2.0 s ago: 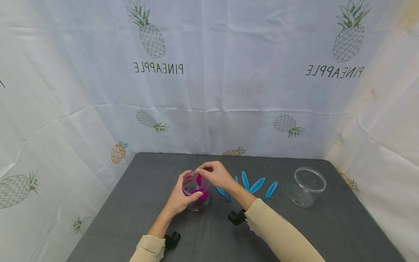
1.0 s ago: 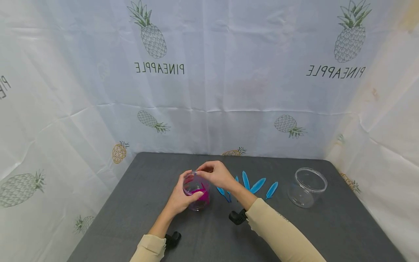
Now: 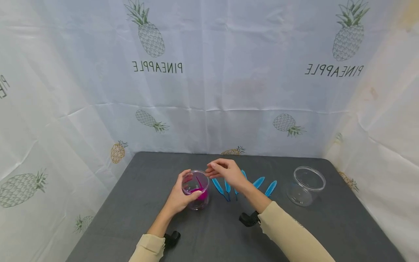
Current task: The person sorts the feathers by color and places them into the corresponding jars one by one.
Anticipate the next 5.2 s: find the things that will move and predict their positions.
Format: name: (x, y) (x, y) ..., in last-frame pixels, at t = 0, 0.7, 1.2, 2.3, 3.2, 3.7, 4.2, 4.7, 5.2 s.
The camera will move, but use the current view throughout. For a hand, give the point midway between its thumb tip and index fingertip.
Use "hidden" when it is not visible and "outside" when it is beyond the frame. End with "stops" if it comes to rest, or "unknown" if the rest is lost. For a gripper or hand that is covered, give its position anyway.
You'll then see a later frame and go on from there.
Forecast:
clear plastic jar with pink feathers: (196, 190) (197, 190) (196, 190) (193, 189) (183, 182) (177, 178) (174, 176) (173, 175) (171, 173)
pink feather: (200, 185) (200, 185) (200, 185) (198, 184) (188, 178) (180, 173) (177, 172) (176, 170) (174, 169)
left hand: (195, 183) (195, 183) (195, 183) (192, 181) (179, 174) (172, 169) (169, 167) (168, 165) (165, 163)
right hand: (209, 167) (231, 169) (252, 172) (298, 171) (314, 175) (312, 177) (310, 177) (309, 179) (309, 181)

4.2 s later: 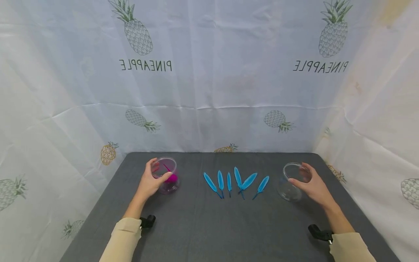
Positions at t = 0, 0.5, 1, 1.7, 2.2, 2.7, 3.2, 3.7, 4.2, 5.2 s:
clear plastic jar: (293, 182) (293, 184) (292, 184) (290, 185) (290, 186) (287, 186) stops
left hand: (161, 167) (160, 165) (156, 163) (156, 159) (183, 164) (199, 171) (209, 178) (214, 183) (216, 187) (218, 191)
right hand: (300, 172) (299, 174) (299, 176) (297, 178) (296, 178) (294, 179) stops

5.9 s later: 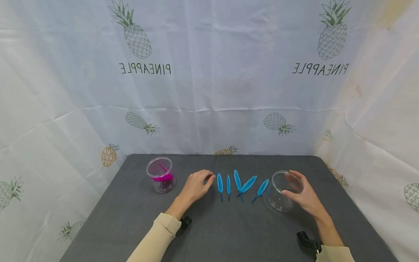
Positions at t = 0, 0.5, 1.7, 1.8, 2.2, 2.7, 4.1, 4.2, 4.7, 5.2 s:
blue feather: (206, 180) hidden (235, 166) (237, 167) (247, 166) (260, 165) (274, 185) (274, 186) (277, 193) (277, 197)
left hand: (214, 180) (214, 173) (235, 159) (238, 159) (245, 158) (258, 156) (280, 179) (280, 181) (281, 189) (279, 190)

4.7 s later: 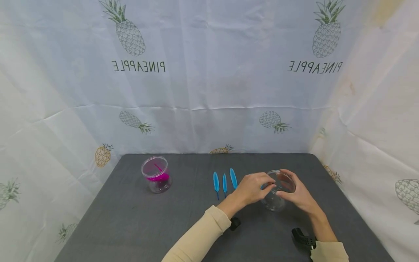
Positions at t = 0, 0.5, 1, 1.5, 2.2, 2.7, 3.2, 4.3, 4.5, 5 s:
left hand: (277, 187) (275, 189) (255, 182) (235, 177) (223, 183) (221, 188) (221, 192) (225, 190) (226, 189) (226, 185)

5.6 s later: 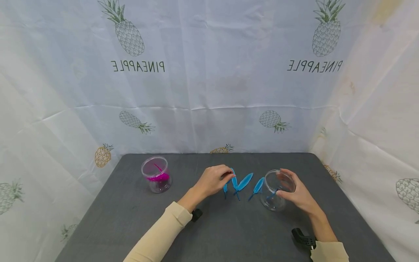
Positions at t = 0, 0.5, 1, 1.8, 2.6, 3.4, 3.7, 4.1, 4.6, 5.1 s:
blue feather: (229, 180) (237, 179) (246, 175) (264, 172) (270, 183) (271, 192) stops
left hand: (235, 178) (243, 174) (252, 171) (270, 166) (276, 177) (279, 185) (279, 185) (279, 182) (279, 184) (274, 182)

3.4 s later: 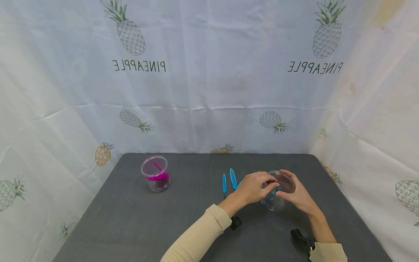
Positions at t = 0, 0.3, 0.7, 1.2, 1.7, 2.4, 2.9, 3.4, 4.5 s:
left hand: (279, 186) (279, 186) (279, 183) (279, 185) (274, 183) (250, 179) (236, 180) (229, 183) (227, 194)

